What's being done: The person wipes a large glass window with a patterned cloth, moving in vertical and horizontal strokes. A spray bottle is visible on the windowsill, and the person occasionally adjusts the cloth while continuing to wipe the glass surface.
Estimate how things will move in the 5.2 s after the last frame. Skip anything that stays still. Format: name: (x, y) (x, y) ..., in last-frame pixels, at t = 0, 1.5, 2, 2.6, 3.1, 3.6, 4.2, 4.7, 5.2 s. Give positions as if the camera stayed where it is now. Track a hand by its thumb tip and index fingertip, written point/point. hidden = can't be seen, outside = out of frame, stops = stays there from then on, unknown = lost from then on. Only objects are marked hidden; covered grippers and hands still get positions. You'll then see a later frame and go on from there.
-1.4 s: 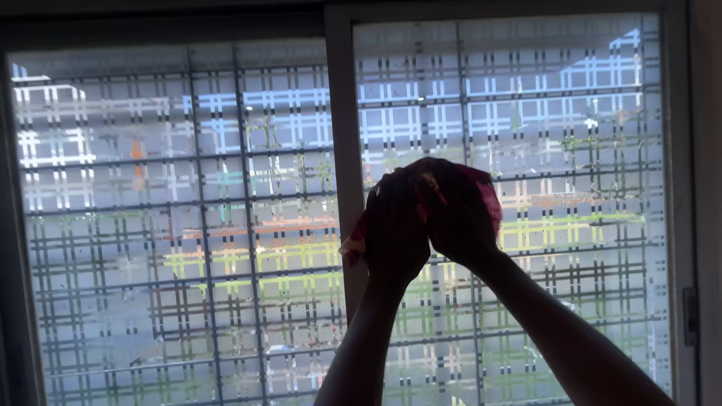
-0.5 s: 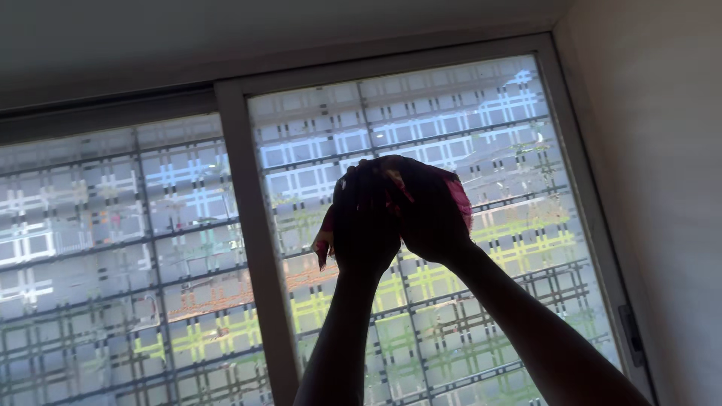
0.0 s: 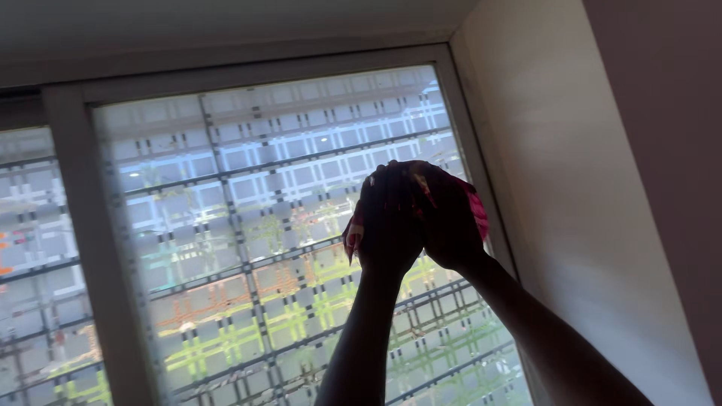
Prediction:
pink and orange patterned cloth: (420, 206) (231, 316) (311, 336) (462, 328) (453, 369) outside outside outside outside
left hand: (418, 203)/(404, 172) (222, 322)/(195, 290) (300, 343)/(281, 309) (457, 326)/(446, 295) (452, 373)/(442, 341) outside outside outside outside
right hand: (414, 211)/(417, 175) (235, 323)/(229, 283) (315, 345)/(305, 303) (455, 334)/(455, 296) (449, 374)/(448, 337) outside/(361, 405) outside outside outside

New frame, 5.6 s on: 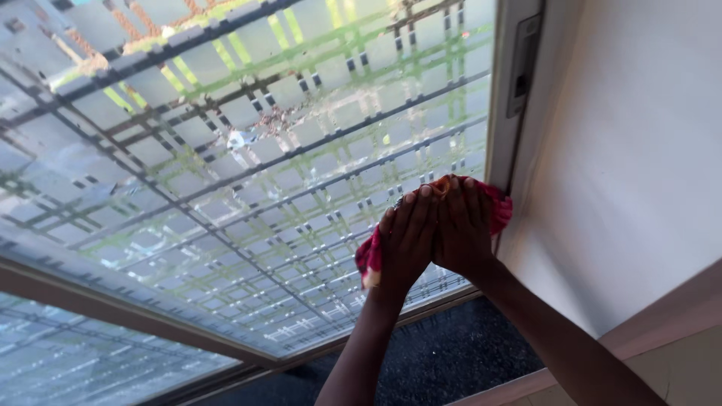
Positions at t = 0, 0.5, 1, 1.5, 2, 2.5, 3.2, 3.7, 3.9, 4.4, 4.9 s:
pink and orange patterned cloth: (437, 217) (353, 260) (278, 322) (284, 339) (345, 332) (458, 290) (359, 327) (282, 358) (316, 342) (424, 304) (436, 296)
left hand: (428, 223)/(432, 195) (350, 266)/(346, 245) (271, 330)/(263, 317) (285, 352)/(269, 337) (338, 332)/(337, 327) (459, 297)/(452, 285) (347, 328)/(343, 326) (270, 362)/(272, 356) (301, 343)/(307, 340) (422, 317)/(416, 303) (420, 299)/(425, 302)
right hand: (434, 219)/(440, 189) (357, 268)/(356, 241) (279, 324)/(270, 312) (291, 346)/(289, 328) (361, 321)/(365, 317) (483, 281)/(482, 277) (374, 319)/(379, 318) (280, 364)/(286, 352) (334, 330)/(329, 334) (452, 293)/(447, 291) (470, 286)/(458, 288)

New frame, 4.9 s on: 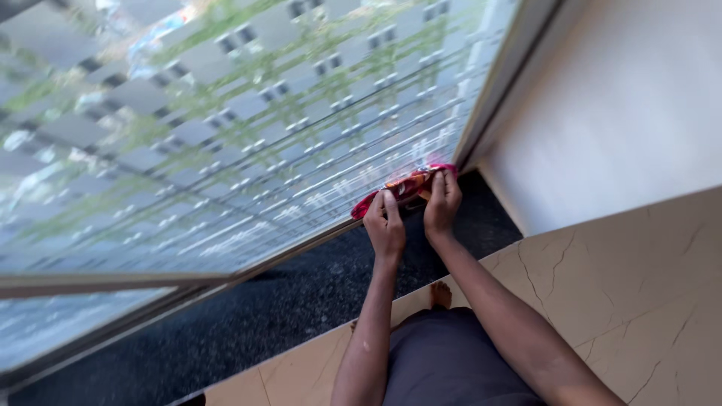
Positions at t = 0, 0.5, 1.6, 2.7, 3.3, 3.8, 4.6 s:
pink and orange patterned cloth: (405, 187) (293, 244) (379, 206) (319, 237) (278, 256) (403, 198) (342, 223)
left hand: (389, 193)/(393, 195) (279, 247)/(278, 248) (369, 207)/(369, 203) (296, 242)/(297, 240) (251, 259)/(258, 259) (393, 204)/(390, 192) (315, 227)/(323, 227)
right hand: (441, 172)/(428, 176) (304, 236)/(304, 235) (421, 180)/(394, 188) (346, 211)/(335, 227) (294, 235)/(287, 249) (445, 177)/(426, 183) (365, 208)/(352, 213)

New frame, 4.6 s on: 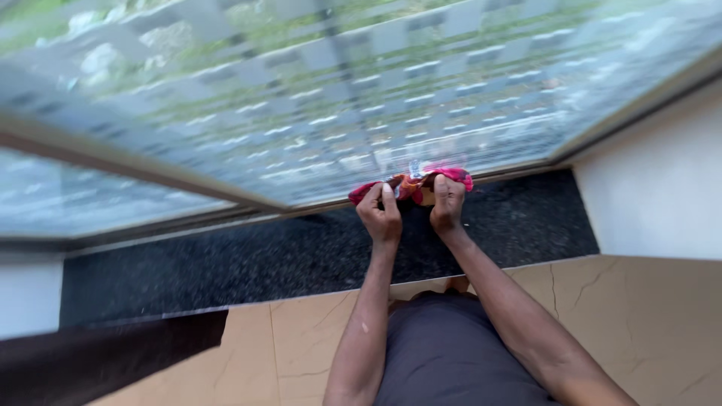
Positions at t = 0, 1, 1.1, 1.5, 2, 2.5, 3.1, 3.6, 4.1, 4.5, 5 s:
pink and orange patterned cloth: (412, 187) (354, 197) (378, 190) (495, 161) (523, 153) (369, 182) (320, 189) (448, 161) (551, 145) (503, 149) (412, 164)
left hand: (385, 185)/(392, 186) (319, 194)/(330, 186) (344, 186)/(355, 179) (483, 164)/(488, 150) (507, 155)/(509, 146) (328, 182)/(345, 181) (278, 195)/(293, 183) (417, 163)/(429, 153) (497, 137)/(522, 140) (432, 149)/(464, 147) (353, 167)/(384, 163)
right hand: (441, 178)/(422, 179) (378, 183)/(361, 189) (411, 178)/(389, 181) (552, 151)/(523, 147) (578, 143)/(553, 137) (410, 166)/(389, 173) (352, 176)/(333, 178) (493, 148)/(470, 153) (606, 130)/(578, 131) (548, 130)/(527, 138) (454, 142)/(435, 150)

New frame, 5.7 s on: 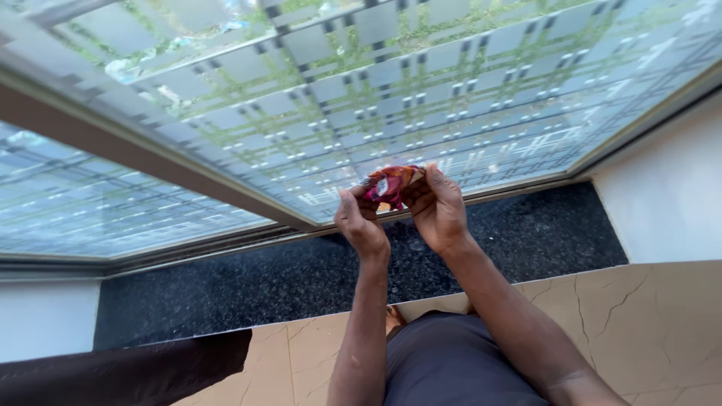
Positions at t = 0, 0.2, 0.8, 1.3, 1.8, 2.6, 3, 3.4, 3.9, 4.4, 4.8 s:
pink and orange patterned cloth: (390, 185) (440, 179) (555, 160) (493, 173) (392, 198) (442, 183) (499, 172) (514, 174) (416, 193) (442, 185) (447, 184)
left hand: (340, 194)/(368, 185) (385, 183)/(412, 179) (505, 158)/(528, 159) (441, 177)/(466, 172) (347, 205)/(373, 192) (394, 188)/(418, 185) (450, 176)/(472, 175) (463, 176)/(485, 176) (371, 203)/(395, 192) (396, 192)/(421, 185) (402, 192)/(426, 184)
right hand: (437, 167)/(417, 171) (490, 159)/(465, 163) (605, 141)/(580, 139) (544, 152)/(527, 155) (434, 178)/(416, 182) (491, 164)/(469, 164) (550, 152)/(529, 152) (567, 152)/(539, 150) (462, 172)/(443, 175) (493, 167)/(478, 169) (497, 165)/(482, 168)

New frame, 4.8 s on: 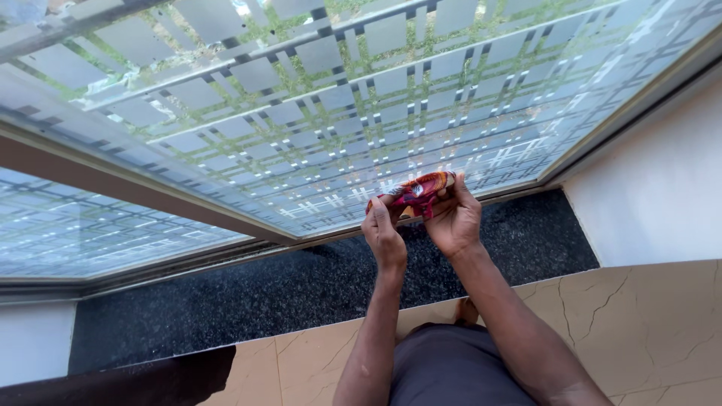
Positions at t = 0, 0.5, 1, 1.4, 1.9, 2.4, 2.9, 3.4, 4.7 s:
pink and orange patterned cloth: (419, 193) (417, 196) (339, 218) (315, 227) (459, 191) (531, 163) (403, 192) (309, 230) (436, 215)
left hand: (375, 202)/(398, 194) (370, 205)/(397, 195) (327, 220)/(327, 211) (300, 223)/(293, 221) (444, 192)/(441, 183) (530, 173)/(518, 155) (392, 195)/(368, 187) (297, 230)/(291, 223) (418, 224)/(409, 213)
right hand: (465, 174)/(450, 177) (464, 174)/(452, 180) (377, 197)/(367, 200) (339, 218)/(331, 213) (483, 179)/(487, 175) (543, 177)/(551, 152) (409, 205)/(400, 180) (314, 223)/(306, 217) (450, 212)/(453, 203)

